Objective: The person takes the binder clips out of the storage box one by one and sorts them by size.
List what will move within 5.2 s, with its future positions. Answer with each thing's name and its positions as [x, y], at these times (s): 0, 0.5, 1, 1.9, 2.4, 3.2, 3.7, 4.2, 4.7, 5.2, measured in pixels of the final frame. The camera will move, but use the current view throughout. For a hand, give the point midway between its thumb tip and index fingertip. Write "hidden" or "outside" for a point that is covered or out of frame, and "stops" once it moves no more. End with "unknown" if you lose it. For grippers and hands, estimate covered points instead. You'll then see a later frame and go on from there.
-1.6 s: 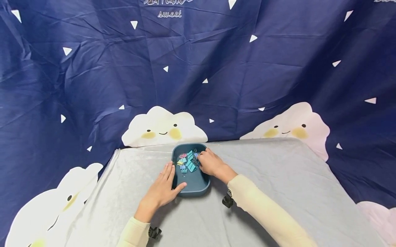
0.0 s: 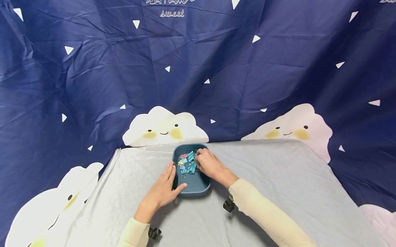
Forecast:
large blue binder clip: hidden hidden hidden [216, 152] [224, 150] [229, 155] [228, 158] stops
right hand: [202, 163] [200, 162] [204, 156] [222, 149] [233, 147] [238, 152] [236, 155] [237, 155] [236, 152] [220, 151]

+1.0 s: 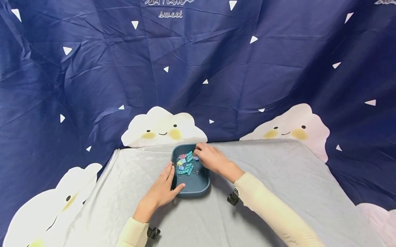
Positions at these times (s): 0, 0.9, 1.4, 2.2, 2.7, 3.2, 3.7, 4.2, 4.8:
large blue binder clip: hidden [214, 152] [223, 150] [227, 155] [227, 158] stops
right hand: [202, 156] [221, 149] [231, 147] [237, 152] [235, 155] [235, 155] [235, 152] [218, 151] [195, 156]

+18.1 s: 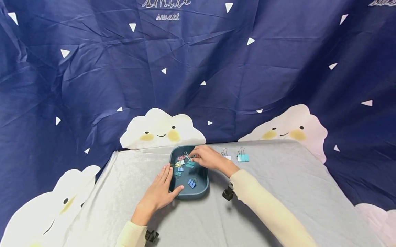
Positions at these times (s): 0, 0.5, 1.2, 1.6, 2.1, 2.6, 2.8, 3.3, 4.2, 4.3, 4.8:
large teal binder clip: [191, 164] [199, 158] [215, 152] [224, 151] [241, 152] [253, 153] [257, 153] [258, 155] stops
right hand: [195, 159] [204, 153] [221, 147] [231, 147] [248, 147] [260, 149] [263, 148] [267, 150] [268, 153] stops

